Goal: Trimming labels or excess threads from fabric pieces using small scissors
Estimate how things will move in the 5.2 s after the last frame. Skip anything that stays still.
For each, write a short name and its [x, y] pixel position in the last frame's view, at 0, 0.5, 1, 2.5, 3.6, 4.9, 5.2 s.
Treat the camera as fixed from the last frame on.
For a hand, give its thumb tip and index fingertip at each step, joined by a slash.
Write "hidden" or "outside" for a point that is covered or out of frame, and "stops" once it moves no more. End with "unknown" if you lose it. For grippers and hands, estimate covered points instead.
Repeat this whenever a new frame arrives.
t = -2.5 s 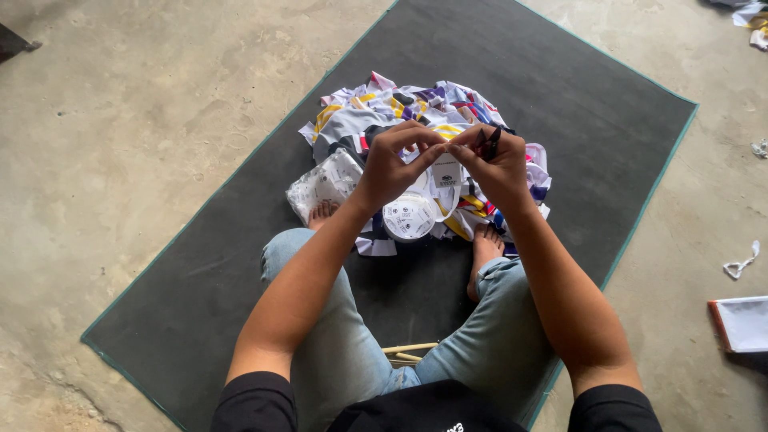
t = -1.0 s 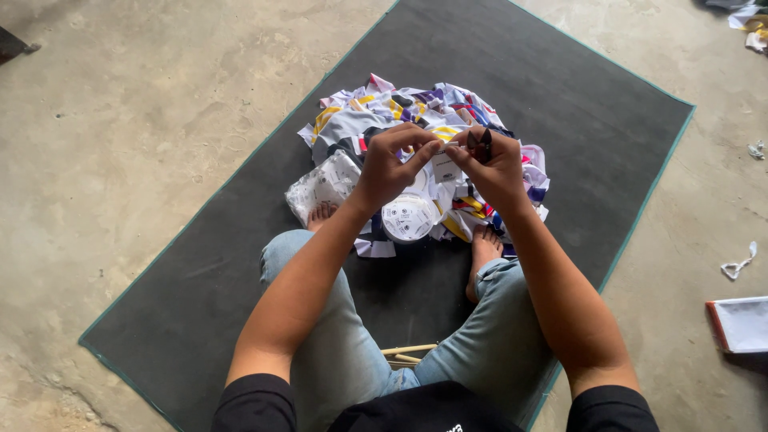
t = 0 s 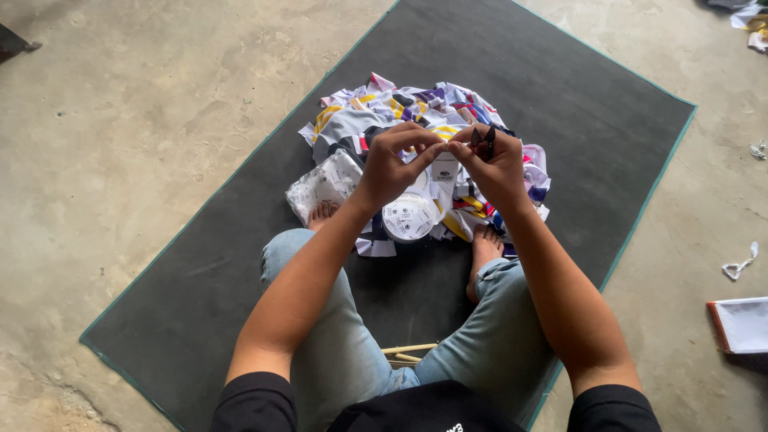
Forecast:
black thread snips: [484, 142] [484, 142] [494, 139] [495, 140] [498, 134] [480, 138] [503, 128]
white printed label strip: [444, 168] [445, 167] [449, 163] [445, 166] [449, 153] [425, 161] [429, 165]
left hand: [442, 147]/[447, 141] [442, 145]/[446, 140] [429, 137]/[432, 135] [441, 135]/[433, 142] [428, 133]/[438, 124] [426, 148]/[436, 122] [429, 157]/[442, 129]
right hand: [448, 141]/[449, 138] [452, 141]/[451, 141] [461, 140]/[460, 141] [454, 143]/[456, 143] [462, 136]/[460, 133] [452, 144]/[450, 122] [472, 129]/[469, 117]

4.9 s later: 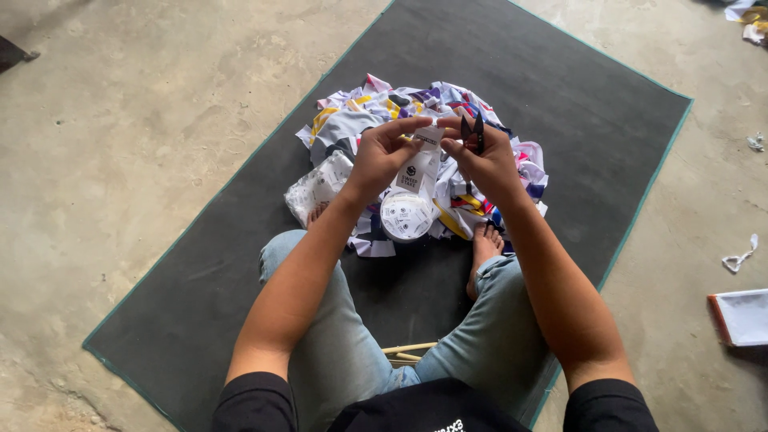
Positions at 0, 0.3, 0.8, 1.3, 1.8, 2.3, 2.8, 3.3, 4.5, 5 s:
black thread snips: [473, 134] [494, 124] [481, 129] [480, 132] [469, 130] [452, 152] [460, 159] [455, 162] stops
white printed label strip: [419, 158] [423, 162] [426, 164] [427, 161] [417, 158] [417, 157] [428, 168] stops
left hand: [420, 145]/[429, 120] [422, 155]/[434, 127] [431, 157]/[440, 118] [435, 154]/[442, 119] [422, 142]/[427, 113] [423, 147]/[424, 105] [439, 169]/[442, 115] [439, 173]/[444, 119] stops
right hand: [444, 141]/[442, 119] [465, 125]/[461, 114] [451, 138]/[448, 120] [446, 141]/[450, 119] [445, 139]/[449, 120] [449, 161]/[451, 159] stops

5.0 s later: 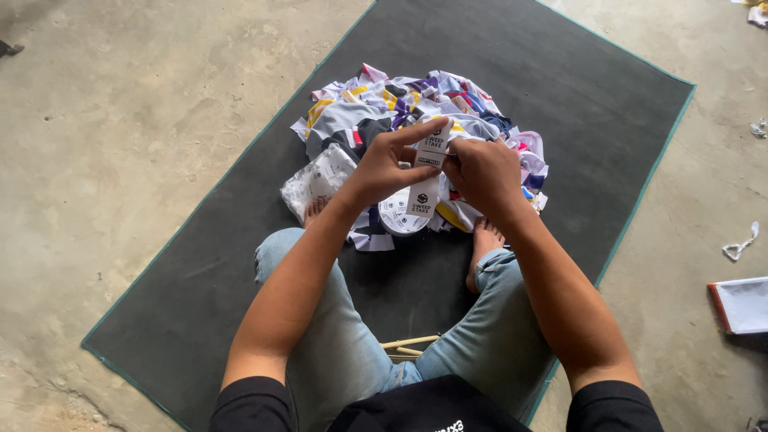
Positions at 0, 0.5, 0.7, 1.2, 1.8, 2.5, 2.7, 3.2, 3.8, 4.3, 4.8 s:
black thread snips: [451, 156] [450, 157] [449, 157] [449, 156] [447, 157] [447, 152] [464, 142] [477, 124] [479, 121] [452, 141] [425, 169]
white printed label strip: [427, 167] [427, 166] [426, 167] [426, 167] [426, 167] [426, 163] [422, 155] [426, 159] [424, 160] [411, 144] [402, 127]
left hand: [437, 171]/[444, 115] [437, 172]/[443, 116] [438, 172]/[444, 117] [438, 172]/[445, 118] [438, 174]/[445, 118] [436, 167]/[438, 108] [434, 161]/[432, 102] [438, 164]/[441, 111] [430, 151]/[437, 115] [410, 136]/[418, 105] [410, 137]/[409, 100]
right hand: [450, 160]/[452, 156] [449, 159]/[451, 156] [448, 159]/[452, 156] [447, 159]/[453, 158] [446, 159]/[451, 158] [448, 155]/[455, 157] [451, 143]/[463, 160] [440, 150]/[459, 150] [442, 146]/[458, 145] [442, 156]/[447, 150] [434, 182]/[430, 173]

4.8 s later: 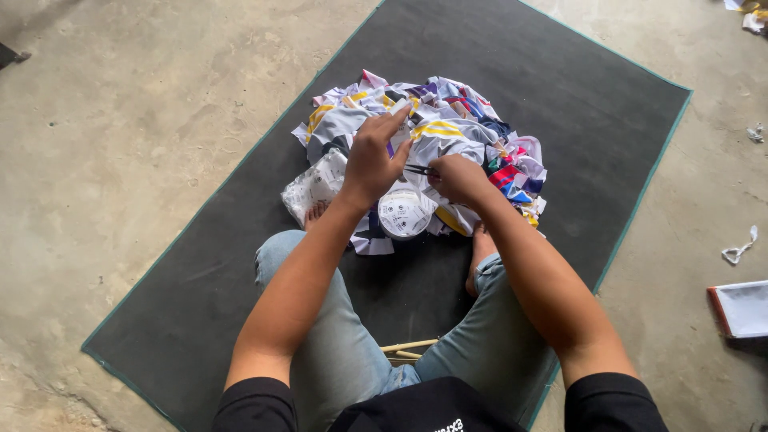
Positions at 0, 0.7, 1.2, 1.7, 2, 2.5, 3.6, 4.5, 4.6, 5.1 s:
black thread snips: [425, 172] [411, 189] hidden hidden hidden [398, 247] [397, 240] [401, 180] [407, 173] [451, 127]
white printed label strip: [402, 130] [402, 128] [431, 135] [445, 147] [437, 145] [402, 138] [432, 147] [395, 139] [399, 138] [408, 140]
left hand: [410, 140]/[409, 103] [413, 145]/[413, 109] [434, 164]/[441, 125] [447, 178]/[455, 140] [439, 169]/[446, 134] [406, 151]/[409, 120] [434, 170]/[442, 140] [394, 132]/[402, 117] [396, 131]/[405, 117] [409, 143]/[415, 111]
right hand: [434, 184]/[430, 176] [419, 196]/[418, 190] [409, 196]/[414, 191] [402, 209]/[409, 206] [401, 224]/[408, 221] [403, 258]/[403, 245] [408, 246]/[405, 239] [404, 182]/[406, 180] [416, 154]/[421, 154] [425, 145]/[419, 101]

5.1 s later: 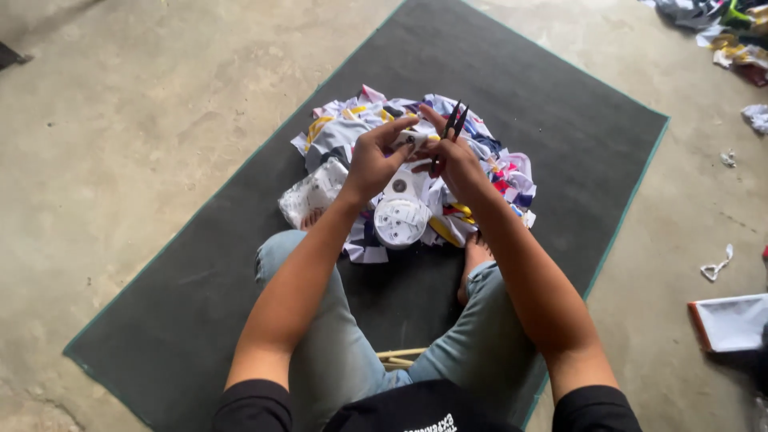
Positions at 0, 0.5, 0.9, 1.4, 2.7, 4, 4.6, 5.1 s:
black thread snips: [451, 132] [491, 115] [496, 118] [466, 124] [475, 130] [455, 131] [452, 113] [421, 127]
white printed label strip: [412, 142] [445, 149] [446, 160] [443, 163] [417, 147] [396, 141] [404, 148] [402, 137]
left hand: [412, 145]/[420, 114] [426, 181]/[431, 133] [435, 207]/[448, 185] [440, 190]/[447, 188] [423, 152]/[427, 146] [404, 132]/[400, 123] [411, 138]/[412, 131] [405, 132]/[405, 120]
right hand: [427, 147]/[422, 108] [470, 123]/[452, 101] [473, 130]/[451, 108] [447, 130]/[427, 128] [469, 131]/[464, 125] [484, 119]/[484, 107] [480, 120]/[482, 110] [449, 147]/[444, 128]

